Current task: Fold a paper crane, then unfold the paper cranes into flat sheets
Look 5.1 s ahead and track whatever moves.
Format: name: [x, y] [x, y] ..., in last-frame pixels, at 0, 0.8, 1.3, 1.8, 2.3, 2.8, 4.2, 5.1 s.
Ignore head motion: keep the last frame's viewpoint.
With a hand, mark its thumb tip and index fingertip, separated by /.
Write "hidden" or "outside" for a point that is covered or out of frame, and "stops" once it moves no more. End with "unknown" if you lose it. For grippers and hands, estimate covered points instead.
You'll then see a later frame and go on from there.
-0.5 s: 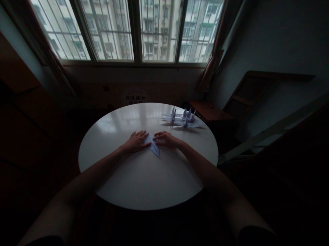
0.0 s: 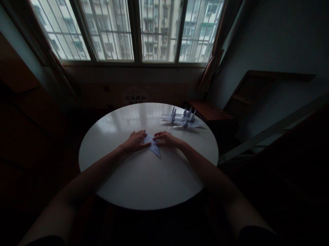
left hand: [151, 145]/[148, 135] [152, 147]/[156, 137] [152, 147]/[156, 138] [151, 144]/[155, 140] stops
right hand: [156, 145]/[153, 140] [156, 146]/[152, 139] [156, 145]/[153, 139] [157, 143]/[155, 137] [158, 143]/[154, 138] [156, 145]/[154, 140] [161, 132]/[159, 128] [165, 126]/[163, 126]

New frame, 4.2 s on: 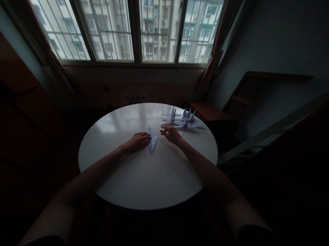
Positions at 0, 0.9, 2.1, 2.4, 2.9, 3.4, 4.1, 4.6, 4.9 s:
left hand: [149, 142]/[153, 139] [149, 142]/[153, 139] [149, 142]/[153, 139] [149, 142]/[153, 139] [149, 142]/[153, 139] [142, 130]/[142, 140] [144, 133]/[145, 133] [151, 146]/[156, 141] [151, 145]/[156, 141]
right hand: [161, 132]/[159, 129] [164, 127]/[163, 126] [158, 140]/[155, 138] stops

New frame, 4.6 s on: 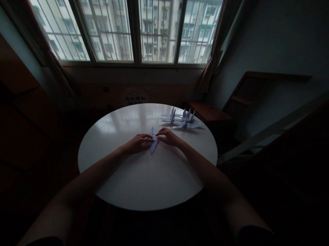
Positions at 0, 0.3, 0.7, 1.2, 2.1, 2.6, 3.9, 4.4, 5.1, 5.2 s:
folded pale lavender origami paper: [154, 141] [154, 141] [153, 141] [152, 142] [152, 139] [154, 139] [154, 141] [151, 134] [149, 135] [149, 135]
left hand: [150, 146]/[156, 142] [151, 146]/[156, 142] [147, 144]/[153, 139] [148, 144]/[150, 140] [147, 139]/[151, 132] [149, 143]/[152, 142] [152, 147]/[153, 140] [149, 136]/[148, 140] [146, 132]/[143, 135] [145, 131]/[142, 134]
right hand: [157, 138]/[155, 137] [158, 139]/[155, 138] [158, 140]/[155, 140] [158, 144]/[155, 141] [159, 139]/[157, 141] [158, 141]/[158, 136] [157, 142]/[154, 140] [156, 138]/[157, 138] [155, 143]/[160, 144] [155, 143]/[160, 144]

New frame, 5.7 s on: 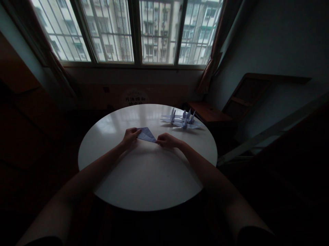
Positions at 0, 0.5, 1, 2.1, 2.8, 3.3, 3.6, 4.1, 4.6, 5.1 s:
folded pale lavender origami paper: [147, 135] [152, 139] [154, 144] [151, 143] [150, 142] [151, 144] stops
left hand: [143, 130]/[141, 132] [149, 144]/[151, 140] [151, 149]/[154, 144] [149, 139]/[151, 139] [148, 141]/[148, 141] [150, 145]/[152, 141] [149, 146]/[152, 141] [148, 142]/[152, 142] [151, 148]/[155, 143] [150, 144]/[151, 144]
right hand: [155, 143]/[160, 145] [157, 144]/[160, 146] [158, 142]/[154, 140] [157, 141]/[155, 141] [156, 141]/[156, 143] [156, 142]/[155, 142] [155, 143]/[155, 143] [156, 138]/[155, 138] [155, 141]/[152, 142] [157, 141]/[153, 141]

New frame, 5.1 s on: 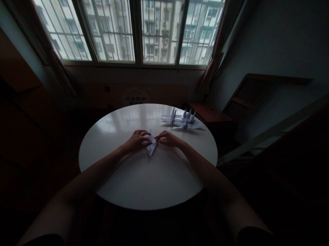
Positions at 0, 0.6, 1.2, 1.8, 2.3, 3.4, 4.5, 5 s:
folded pale lavender origami paper: [152, 144] [152, 144] [153, 143] [153, 141] [153, 140] [154, 140] [153, 138] [154, 137]

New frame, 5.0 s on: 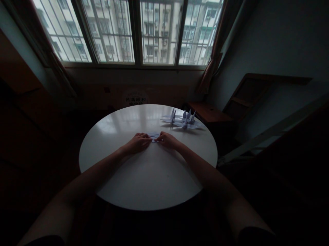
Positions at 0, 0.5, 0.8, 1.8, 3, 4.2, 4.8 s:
right hand: [159, 142]/[154, 141] [163, 141]/[159, 142] [164, 135]/[156, 136] [157, 142]/[154, 140] [156, 146]/[152, 144] stops

